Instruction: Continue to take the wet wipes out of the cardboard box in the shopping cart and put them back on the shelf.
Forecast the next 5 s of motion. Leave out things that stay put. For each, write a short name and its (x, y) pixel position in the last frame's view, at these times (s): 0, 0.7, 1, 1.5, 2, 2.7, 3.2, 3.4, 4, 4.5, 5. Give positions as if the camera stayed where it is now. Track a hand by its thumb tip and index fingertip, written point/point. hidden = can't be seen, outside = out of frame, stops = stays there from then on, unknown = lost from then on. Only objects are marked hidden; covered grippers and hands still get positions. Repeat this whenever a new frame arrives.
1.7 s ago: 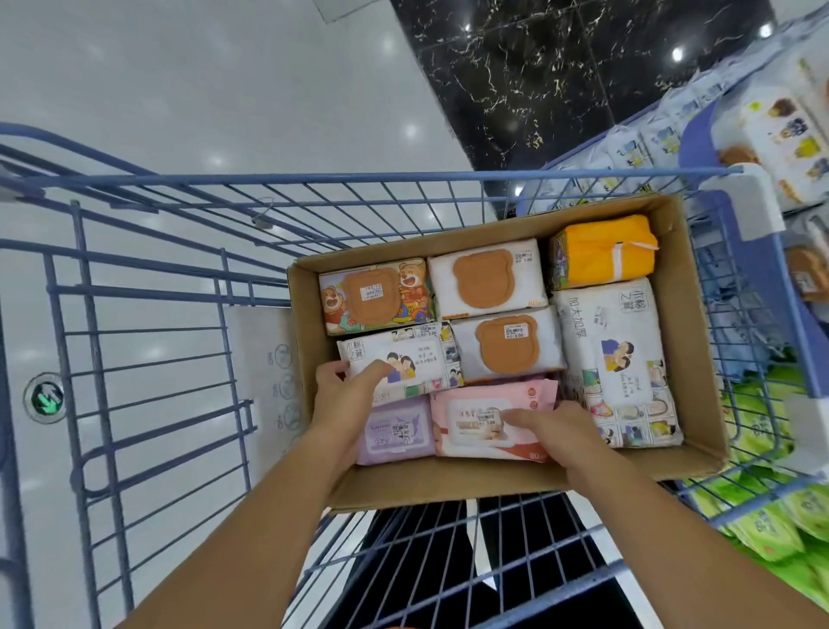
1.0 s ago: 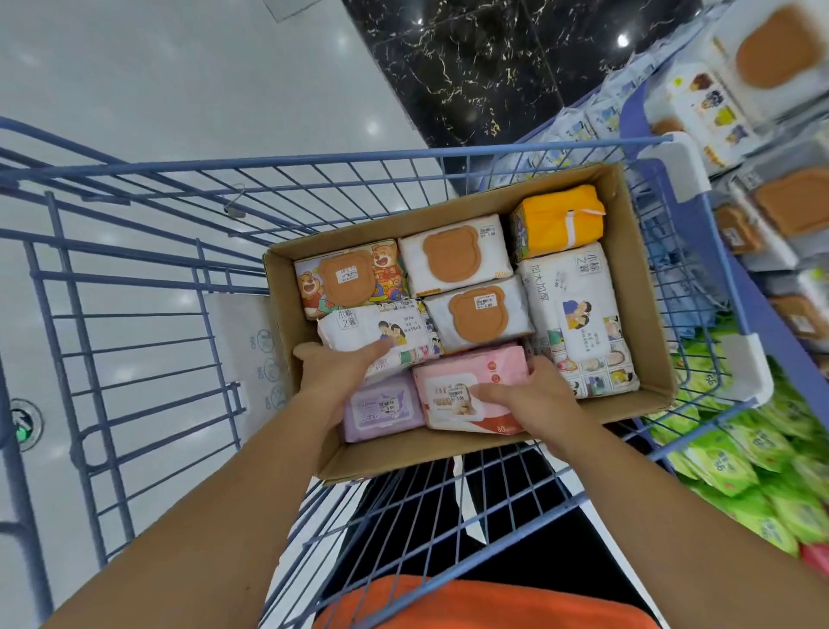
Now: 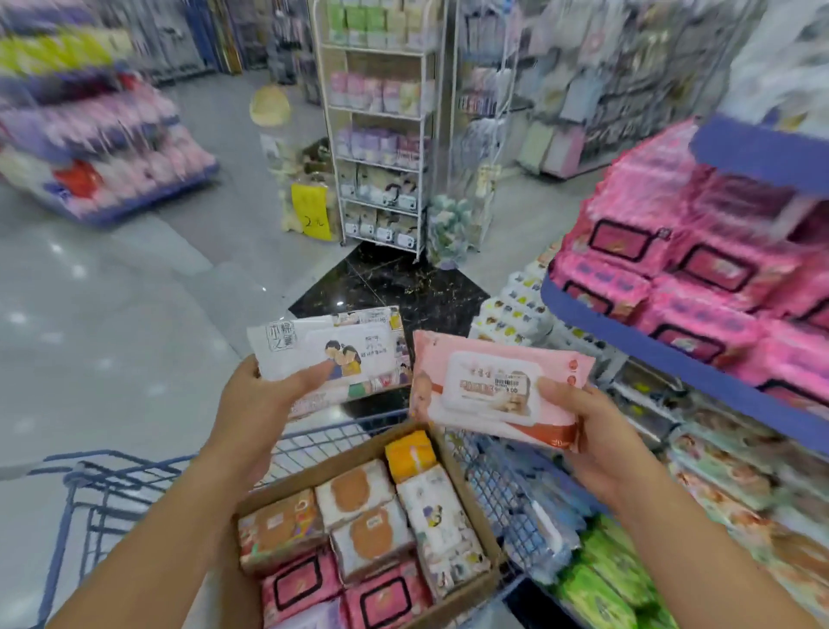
small white wipes pack with family picture: (332, 359) outside outside outside outside outside stops
light pink baby wipes pack: (499, 390) outside outside outside outside outside hidden hidden hidden hidden hidden
left hand: (339, 363)/(315, 339) outside/(801, 63) outside outside (828, 43)/(824, 15) outside unknown
right hand: (544, 383)/(529, 366) outside outside outside outside outside unknown

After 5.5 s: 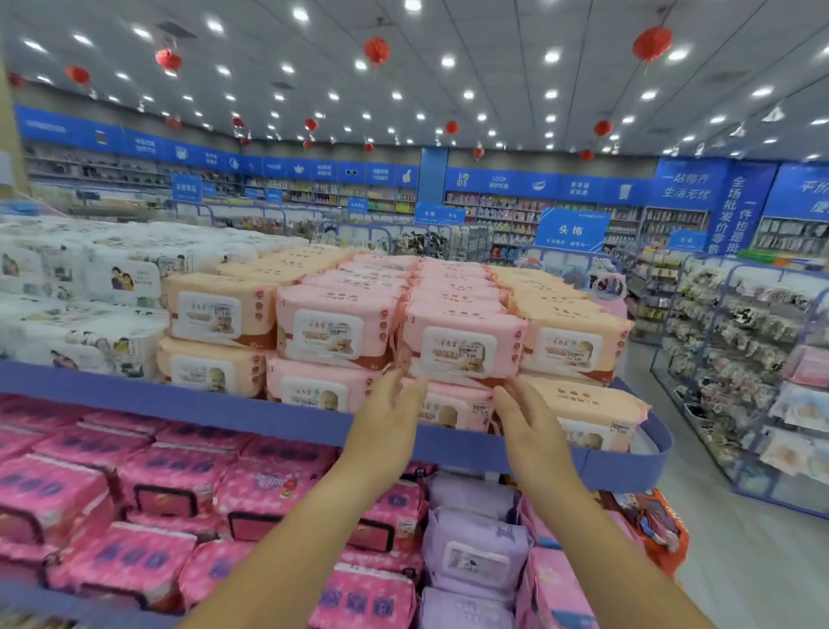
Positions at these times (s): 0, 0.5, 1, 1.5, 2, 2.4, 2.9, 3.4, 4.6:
left hand: (418, 373)/(410, 358) outside unknown
right hand: (497, 385)/(494, 362) (292, 584)/(299, 534) outside outside outside outside outside outside outside

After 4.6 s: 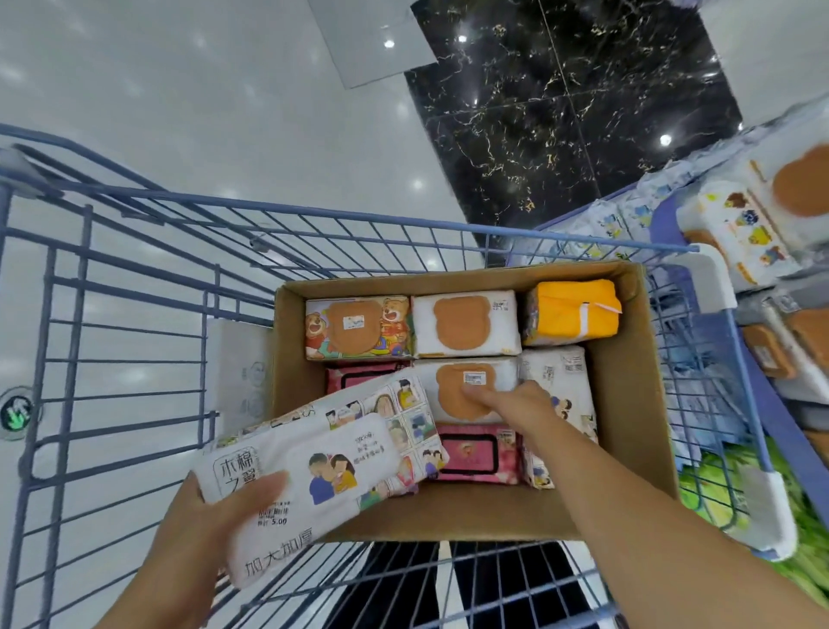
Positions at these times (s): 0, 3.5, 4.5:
large white wipes pack with family picture: (326, 469) outside hidden
grey wipes pack with brown bear lid: (466, 390) outside outside
left hand: (290, 519)/(292, 437) outside unknown
right hand: (460, 384)/(503, 392) outside unknown

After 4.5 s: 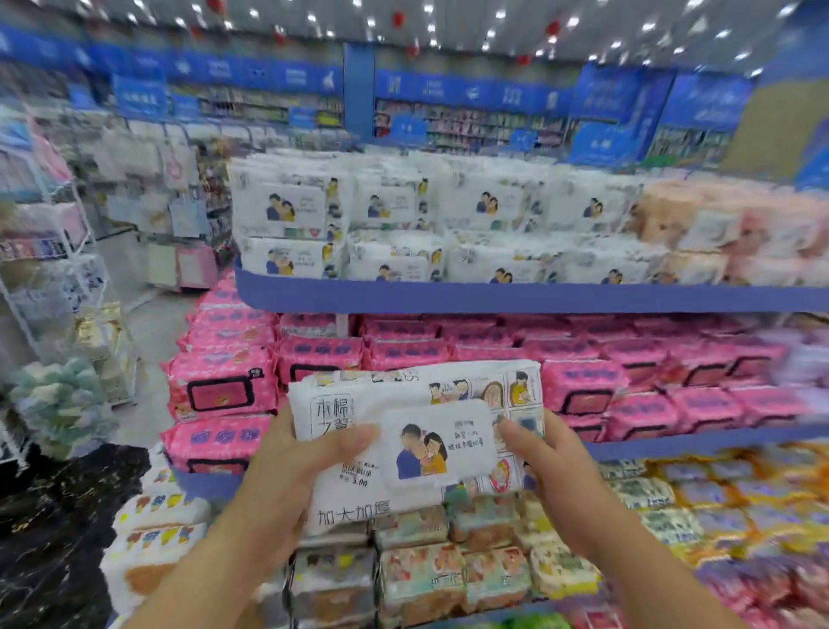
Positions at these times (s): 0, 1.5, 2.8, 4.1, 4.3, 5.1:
large white wipes pack with family picture: (417, 444) (517, 205) (591, 203) hidden hidden hidden
left hand: (383, 458)/(376, 403) (498, 191)/(459, 177) (485, 320)/(460, 311) outside outside outside
right hand: (508, 424)/(491, 401) (550, 211)/(548, 206) (547, 309)/(521, 291) outside outside outside

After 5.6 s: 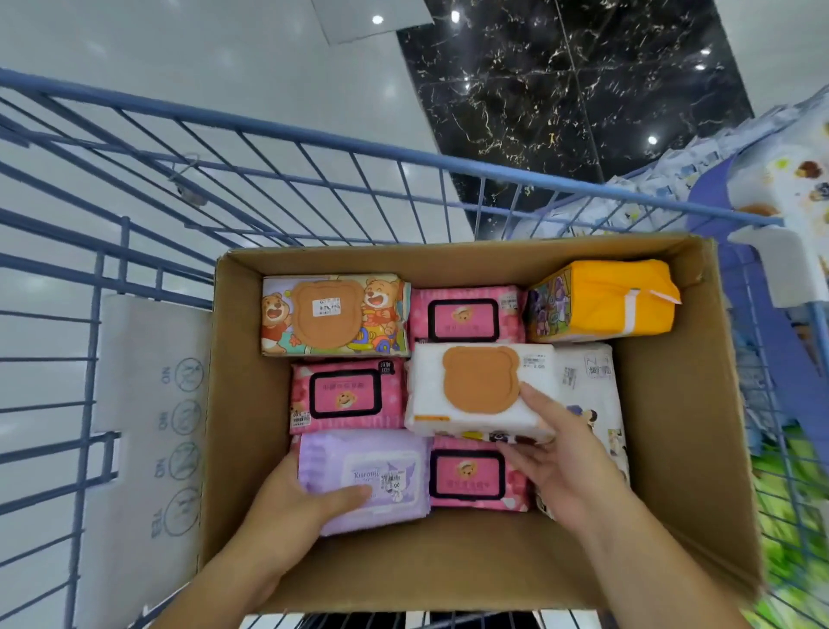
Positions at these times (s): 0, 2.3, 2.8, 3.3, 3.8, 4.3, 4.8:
purple Kuromi wipes pack: (364, 479) hidden hidden outside hidden hidden hidden
white wipes pack with brown bear lid: (481, 388) outside outside outside outside stops
right hand: (523, 390)/(518, 389) outside outside outside unknown

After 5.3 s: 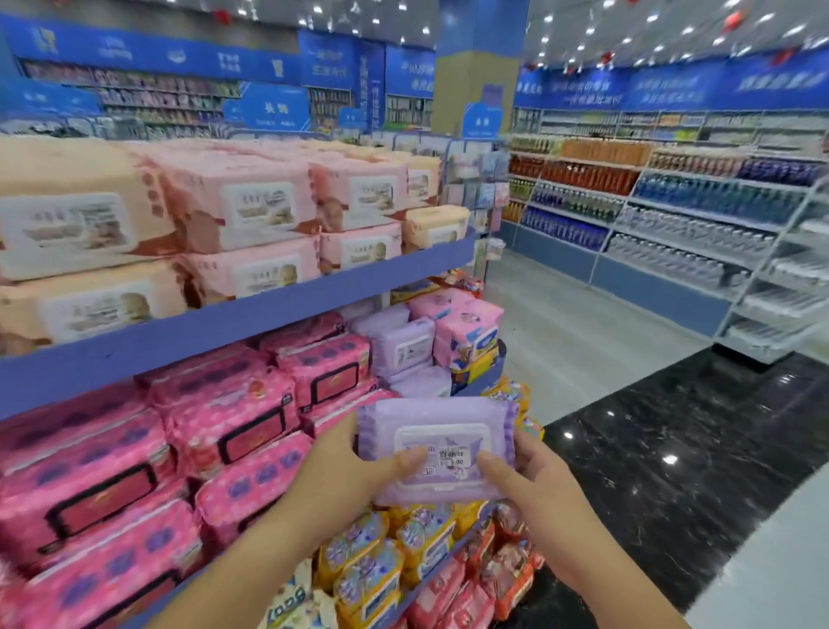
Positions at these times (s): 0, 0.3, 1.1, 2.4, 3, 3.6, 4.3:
purple Kuromi wipes pack: (435, 449) (440, 385) (430, 352) (437, 352) hidden hidden hidden
left hand: (428, 452)/(404, 419) (434, 388)/(406, 371) (421, 368)/(395, 353) (388, 423)/(363, 423) unknown
right hand: (479, 457)/(474, 435) (467, 390)/(464, 373) (441, 361)/(438, 346) (424, 405)/(412, 397) outside unknown

